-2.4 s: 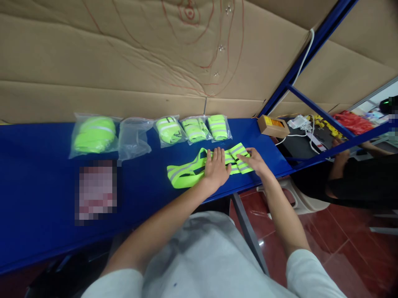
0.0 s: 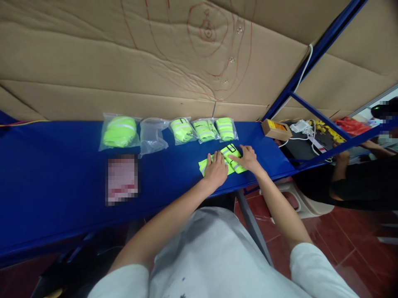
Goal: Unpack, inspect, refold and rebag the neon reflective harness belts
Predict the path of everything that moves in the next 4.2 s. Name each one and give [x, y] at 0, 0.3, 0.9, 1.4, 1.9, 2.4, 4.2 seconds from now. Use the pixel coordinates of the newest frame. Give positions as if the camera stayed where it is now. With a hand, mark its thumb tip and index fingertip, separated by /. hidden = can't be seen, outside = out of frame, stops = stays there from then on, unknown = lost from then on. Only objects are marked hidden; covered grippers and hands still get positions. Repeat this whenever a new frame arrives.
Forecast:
neon reflective harness belt: [226, 161] [225, 160] [228, 159] [220, 164] [219, 163] [224, 164] [206, 150]
left hand: [227, 164]/[223, 154] [226, 164]/[220, 153] [220, 167]/[219, 157] [221, 182]/[221, 167] [219, 175]/[219, 174] [220, 169]/[217, 165] [160, 125]/[145, 113]
right hand: [231, 155]/[236, 150] [227, 157]/[233, 148] [229, 152]/[230, 147] [224, 159]/[217, 149] [225, 171]/[214, 156] [221, 172]/[212, 164] [211, 152]/[201, 148]

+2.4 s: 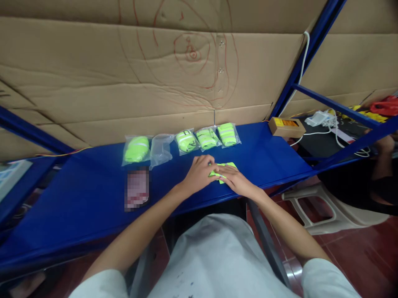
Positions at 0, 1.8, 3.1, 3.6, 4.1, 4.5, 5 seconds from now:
neon reflective harness belt: [223, 171] [205, 158] [209, 147] [202, 144] [198, 149] [187, 153] [179, 157]
clear zip bag: [161, 150] [162, 146] [184, 163] [182, 159] [185, 160] [189, 161] [185, 163]
left hand: [219, 175]/[217, 172] [164, 140]/[151, 132] [204, 160]/[192, 138] [204, 158]/[195, 139] [208, 161]/[196, 138] [210, 156]/[198, 139] [206, 154]/[198, 138]
right hand: [219, 179]/[211, 171] [209, 160]/[201, 156] [206, 151]/[202, 146] [199, 148]/[194, 140] [195, 146]/[191, 143] [191, 141]/[189, 148] [195, 156]/[189, 153]

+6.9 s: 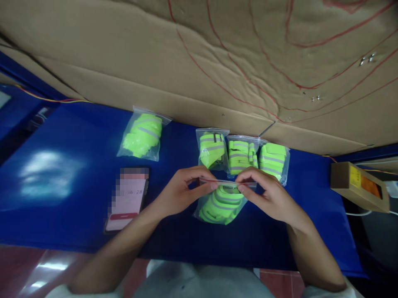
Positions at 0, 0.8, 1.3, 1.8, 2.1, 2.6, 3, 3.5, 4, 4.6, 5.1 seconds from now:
neon reflective harness belt: [221, 204] [223, 209] [223, 211] [222, 213] [221, 216] [221, 209] [174, 159] [175, 142] stops
clear zip bag: [221, 202] [223, 206] [223, 210] [222, 210] [221, 214] [221, 206] [174, 157] [175, 141] stops
bagged neon harness belt: [212, 149] [212, 149] [212, 149] [212, 149] [212, 149] [212, 149] [212, 149] [214, 148] [238, 182] [229, 176] [241, 229]
left hand: [218, 186]/[217, 187] [224, 192]/[226, 191] [225, 193]/[227, 191] [221, 189]/[223, 189] [225, 194]/[222, 196] [210, 186]/[216, 186] [157, 130]/[161, 130] [223, 163]/[222, 143] [212, 159]/[226, 166] [224, 177]/[216, 162] [224, 220]/[230, 192]
right hand: [239, 188]/[238, 187] [237, 190]/[235, 190] [233, 191]/[233, 194] [231, 191]/[232, 193] [229, 195]/[227, 192] [240, 190]/[236, 190] [237, 188]/[232, 172] [247, 188]/[240, 185] [273, 182]/[257, 167] [258, 183]/[255, 183] [252, 206]/[248, 208]

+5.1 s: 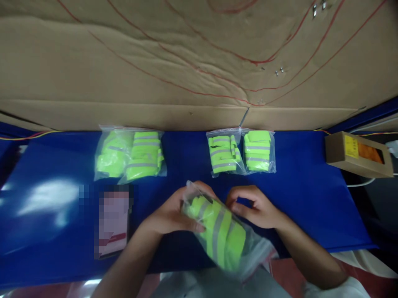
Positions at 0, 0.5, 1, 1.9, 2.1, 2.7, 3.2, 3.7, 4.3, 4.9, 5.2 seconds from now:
bagged neon harness belt: [223, 233] [170, 150] stops
neon reflective harness belt: [225, 153] [224, 154] [216, 198] [203, 188] [202, 186] [201, 187] [197, 186] [194, 185] [212, 184] [211, 182] [215, 183]
clear zip bag: [225, 151] [225, 153] [221, 197] [211, 192] [209, 190] [207, 191] [202, 190] [200, 189] [219, 186] stops
right hand: [231, 207]/[230, 209] [234, 175]/[223, 165] [236, 184]/[232, 179] [223, 207]/[225, 212] [221, 208]/[221, 213] [223, 210]/[221, 214] [217, 212]/[217, 214] [230, 201]/[230, 202] [228, 188]/[230, 182] [225, 201]/[227, 172] [223, 200]/[227, 172]

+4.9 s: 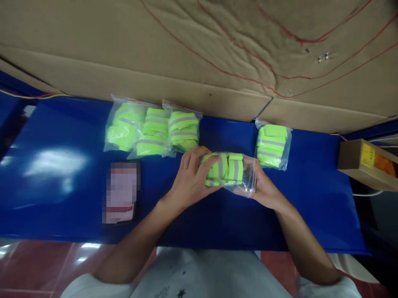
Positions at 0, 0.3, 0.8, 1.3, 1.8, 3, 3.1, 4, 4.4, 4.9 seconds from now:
neon reflective harness belt: [223, 170] [226, 171] [229, 175] [232, 172] [276, 156] [244, 163] [243, 162] [240, 174] [236, 170] [235, 169]
clear zip bag: [229, 172] [232, 172] [234, 178] [235, 175] [199, 138] [145, 121] [142, 123] stops
left hand: [222, 179]/[219, 158] [223, 182]/[224, 168] [226, 185]/[231, 166] [232, 191]/[230, 159] [178, 156]/[160, 125] [137, 116]/[144, 115] [107, 91]/[119, 89] [235, 189]/[240, 158] [242, 196]/[232, 150] [242, 189]/[225, 149]
right hand: [233, 190]/[239, 162] [233, 189]/[239, 162] [227, 193]/[233, 163] [230, 185]/[236, 167] [283, 160]/[276, 149] [249, 166]/[248, 162] [248, 166]/[248, 162] [241, 175]/[246, 159] [242, 181]/[249, 159] [242, 180]/[248, 153]

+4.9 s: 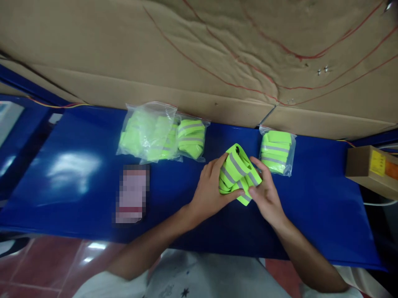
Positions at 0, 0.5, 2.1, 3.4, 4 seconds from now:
neon reflective harness belt: [238, 174] [238, 176] [231, 190] [235, 176] [238, 173]
left hand: [245, 193]/[228, 154] [238, 184]/[230, 154] unknown
right hand: [245, 184]/[251, 158] [242, 184]/[247, 159] [240, 192]/[249, 171] [243, 187]/[242, 171] [233, 188]/[244, 163]

